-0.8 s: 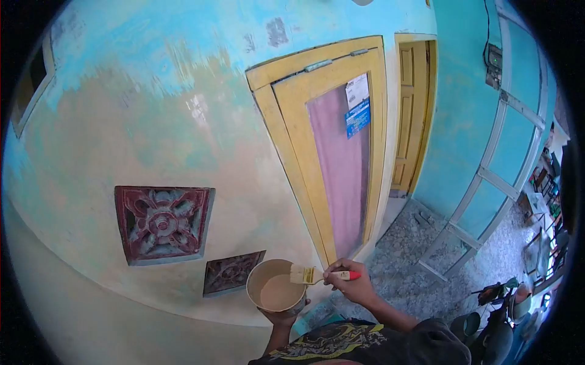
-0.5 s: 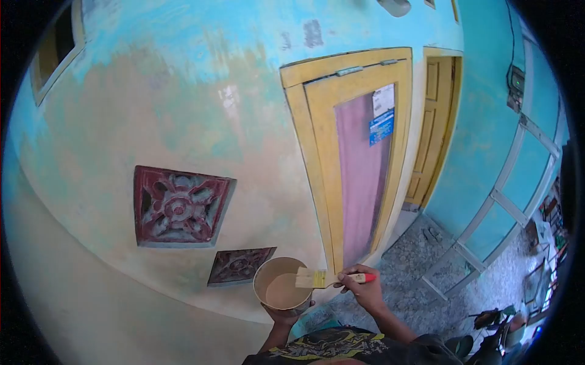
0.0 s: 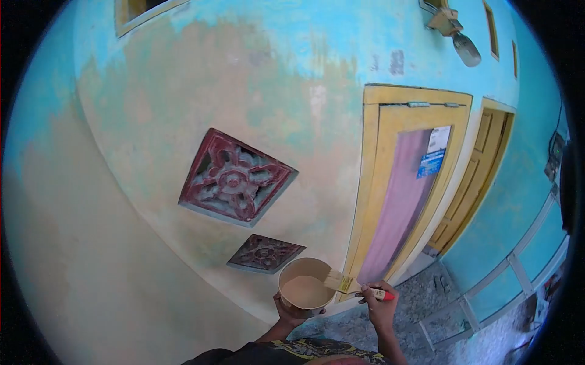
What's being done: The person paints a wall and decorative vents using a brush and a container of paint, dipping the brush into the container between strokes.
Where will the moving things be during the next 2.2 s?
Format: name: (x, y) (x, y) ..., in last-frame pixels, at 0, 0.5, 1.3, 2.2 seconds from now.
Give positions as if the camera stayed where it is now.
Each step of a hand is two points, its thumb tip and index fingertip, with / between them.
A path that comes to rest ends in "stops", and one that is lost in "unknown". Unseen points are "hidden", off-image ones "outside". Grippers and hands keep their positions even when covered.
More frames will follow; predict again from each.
round container of beige paint: (307, 286) (306, 286) (295, 280) (272, 285)
paintbrush with red-tipped handle: (358, 289) (356, 289) (342, 278) hidden
left hand: (274, 292)/(305, 281) (272, 293)/(302, 283) (260, 290)/(288, 276) (251, 294)/(278, 279)
right hand: (365, 286)/(365, 287) (362, 286)/(364, 287) (349, 274)/(349, 275) outside

